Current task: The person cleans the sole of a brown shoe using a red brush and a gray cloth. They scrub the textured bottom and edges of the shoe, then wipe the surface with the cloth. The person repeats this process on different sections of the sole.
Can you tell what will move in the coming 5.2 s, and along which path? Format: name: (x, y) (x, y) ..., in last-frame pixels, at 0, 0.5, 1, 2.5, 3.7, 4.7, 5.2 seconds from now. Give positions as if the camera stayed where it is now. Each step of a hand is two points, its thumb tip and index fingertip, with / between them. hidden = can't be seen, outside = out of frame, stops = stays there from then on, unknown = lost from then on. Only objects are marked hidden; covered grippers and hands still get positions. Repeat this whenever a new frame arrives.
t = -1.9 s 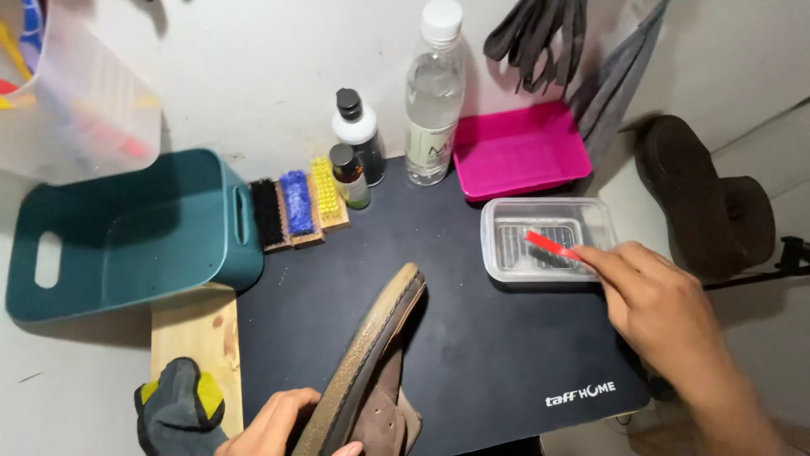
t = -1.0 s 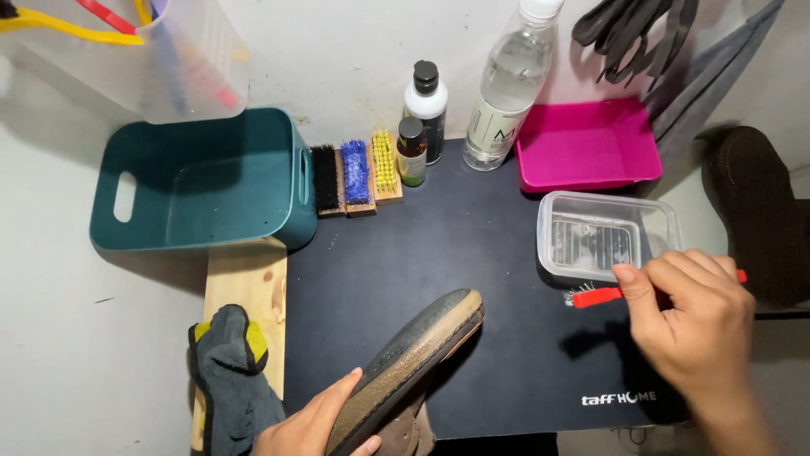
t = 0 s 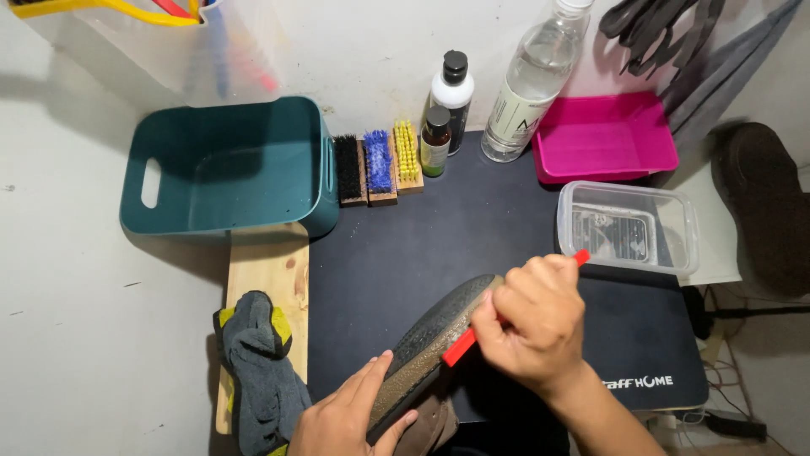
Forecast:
brown shoe: (424, 367) (430, 360) (428, 358) (432, 354) (429, 333) (433, 324) (437, 322)
red brush with white bristles: (516, 308) (558, 278) (518, 321) (490, 352) (524, 231) (511, 238) (544, 202)
left hand: (415, 411)/(392, 349) (414, 414)/(393, 351) (414, 413)/(394, 352) (399, 435)/(395, 360) (420, 369)/(390, 327) stops
right hand: (492, 286)/(519, 328) (545, 260)/(560, 301) (481, 301)/(507, 341) (442, 335)/(477, 375) (499, 215)/(517, 250) (487, 223)/(516, 252) (530, 192)/(544, 219)

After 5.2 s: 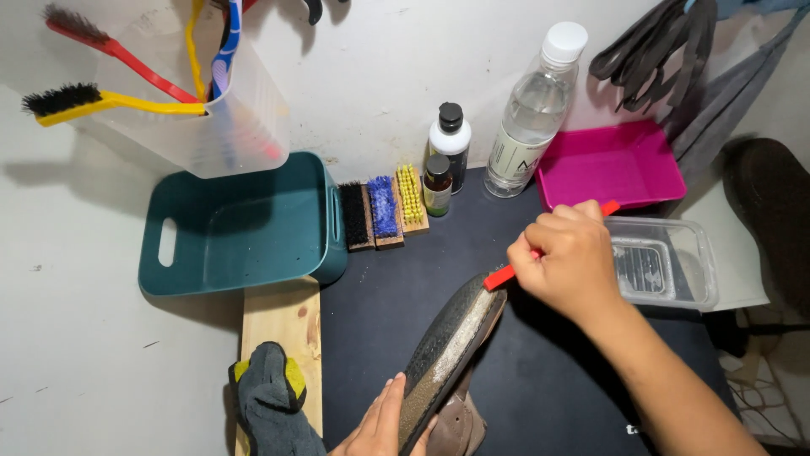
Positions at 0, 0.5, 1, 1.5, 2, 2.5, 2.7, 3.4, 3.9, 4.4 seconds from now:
brown shoe: (449, 367) (444, 367) (437, 364) (427, 369) (403, 375) (403, 375) (400, 377) (403, 392) (408, 403) (409, 406)
red brush with white bristles: (547, 247) (544, 255) (537, 263) (525, 261) (497, 255) (478, 266) (477, 278) (475, 301) (466, 340) (475, 363)
left hand: (433, 419)/(402, 375) (428, 420)/(400, 369) (426, 412)/(398, 366) (408, 416)/(381, 369) (378, 429)/(355, 393) (384, 434)/(359, 387) (388, 433)/(360, 388) (399, 440)/(368, 399) outside/(373, 408) outside/(369, 413)
right hand: (532, 236)/(548, 265) (523, 240)/(541, 270) (516, 247)/(537, 275) (508, 246)/(531, 273) (475, 246)/(500, 269) (459, 254)/(485, 278) (456, 263)/(483, 291) (451, 282)/(481, 315) (427, 326)/(464, 356) (433, 341)/(472, 375)

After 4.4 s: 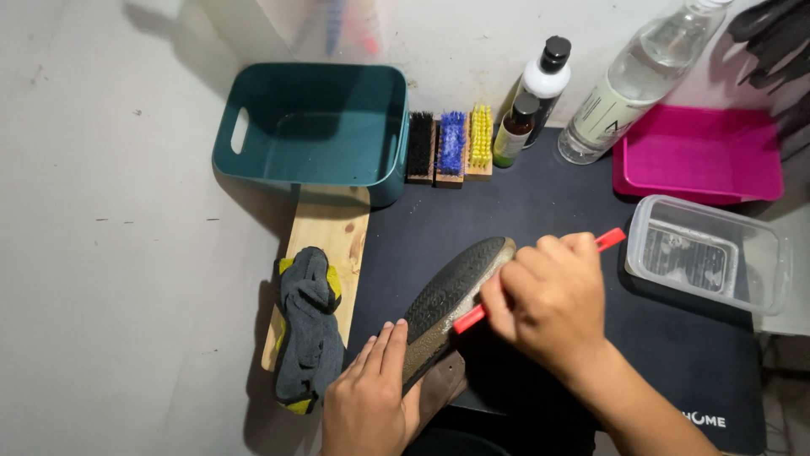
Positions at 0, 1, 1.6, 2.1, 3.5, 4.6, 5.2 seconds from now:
brown shoe: (440, 327) (440, 318) (437, 324) (443, 321) (448, 368) (462, 315) (437, 365)
red brush with white bristles: (539, 280) (512, 307) (516, 289) (553, 239) (545, 245) stops
gray and yellow cloth: (308, 327) (308, 327) (308, 327) (308, 327) (508, 255) (442, 298) (480, 282)
left hand: (425, 372)/(402, 322) (421, 379)/(401, 327) (424, 380)/(401, 326) (425, 373)/(399, 323) (516, 254)/(533, 221) (452, 290)/(465, 270) (502, 262)/(501, 249)
right hand: (491, 261)/(523, 299) (461, 288)/(493, 325) (475, 271)/(506, 310) (531, 219)/(549, 254) (473, 295)/(520, 192) (469, 283)/(513, 195) (493, 281)/(530, 191)

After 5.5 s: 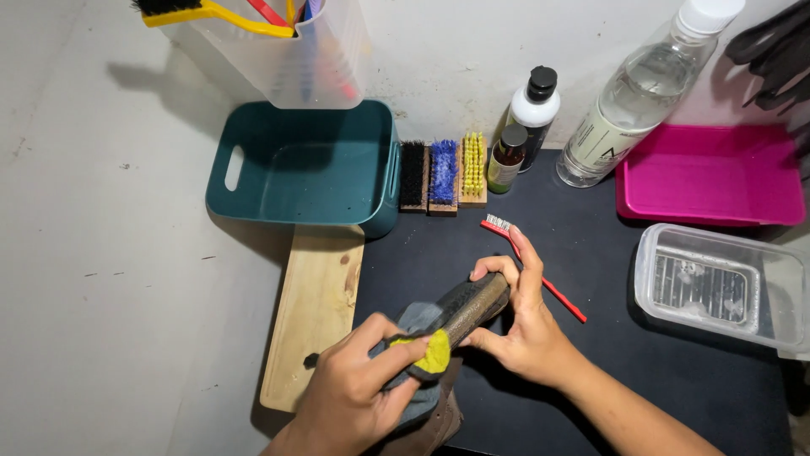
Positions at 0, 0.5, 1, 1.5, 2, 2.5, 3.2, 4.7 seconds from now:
brown shoe: (453, 329) (463, 319) (419, 410) (439, 348) (421, 360) (397, 415) (400, 379) (399, 401)
gray and yellow cloth: (415, 357) (419, 351) (470, 325) (400, 367) (364, 401) (476, 315) (340, 310) (337, 311)
left hand: (407, 368)/(431, 341) (416, 344)/(444, 330) (498, 291)/(499, 279) (385, 384)/(399, 362) (355, 400)/(371, 382) (491, 294)/(493, 280) (323, 346)/(316, 306) outside/(360, 428)
right hand: (455, 337)/(511, 229) (456, 330)/(511, 229) (468, 317)/(520, 228) (452, 336)/(510, 234) (448, 335)/(500, 235) (454, 332)/(514, 232) (455, 342)/(465, 297) (480, 378)/(481, 336)

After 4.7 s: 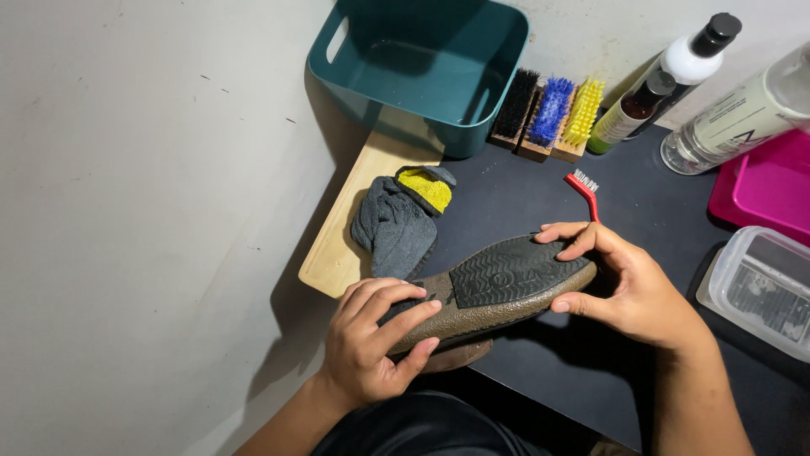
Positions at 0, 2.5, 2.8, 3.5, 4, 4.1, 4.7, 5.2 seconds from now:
brown shoe: (475, 298) hidden (448, 283) (511, 329) (518, 317) stops
red brush with white bristles: (591, 206) outside outside outside (698, 339) (704, 339) (697, 338) (675, 347)
right hand: (554, 304)/(568, 266) outside outside outside (701, 319)/(702, 361) (705, 318)/(703, 355) (699, 316)/(692, 347) (678, 324)/(675, 366)

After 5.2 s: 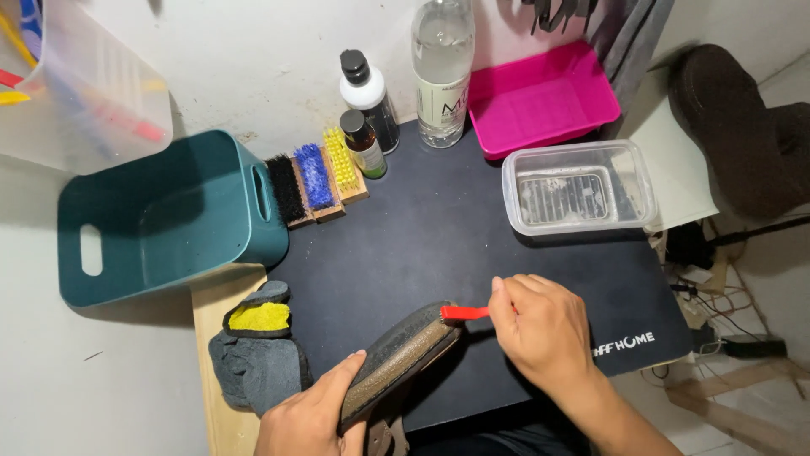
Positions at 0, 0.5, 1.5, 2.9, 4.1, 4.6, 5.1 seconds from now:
brown shoe: (392, 367) (401, 379) (413, 384) (417, 381) (408, 375) stops
red brush with white bristles: (500, 312) (513, 332) (524, 342) (516, 329) (569, 340) (536, 290) (500, 337)
left hand: (352, 418)/(363, 348) (409, 421)/(395, 345) (444, 444)/(425, 368) (434, 443)/(424, 364) (398, 413)/(396, 343) stops
right hand: (495, 287)/(518, 319) (539, 347)/(493, 296) (571, 365)/(496, 321) (562, 354)/(496, 308) (571, 341)/(542, 326) (501, 283)/(528, 313) (479, 318)/(501, 347)

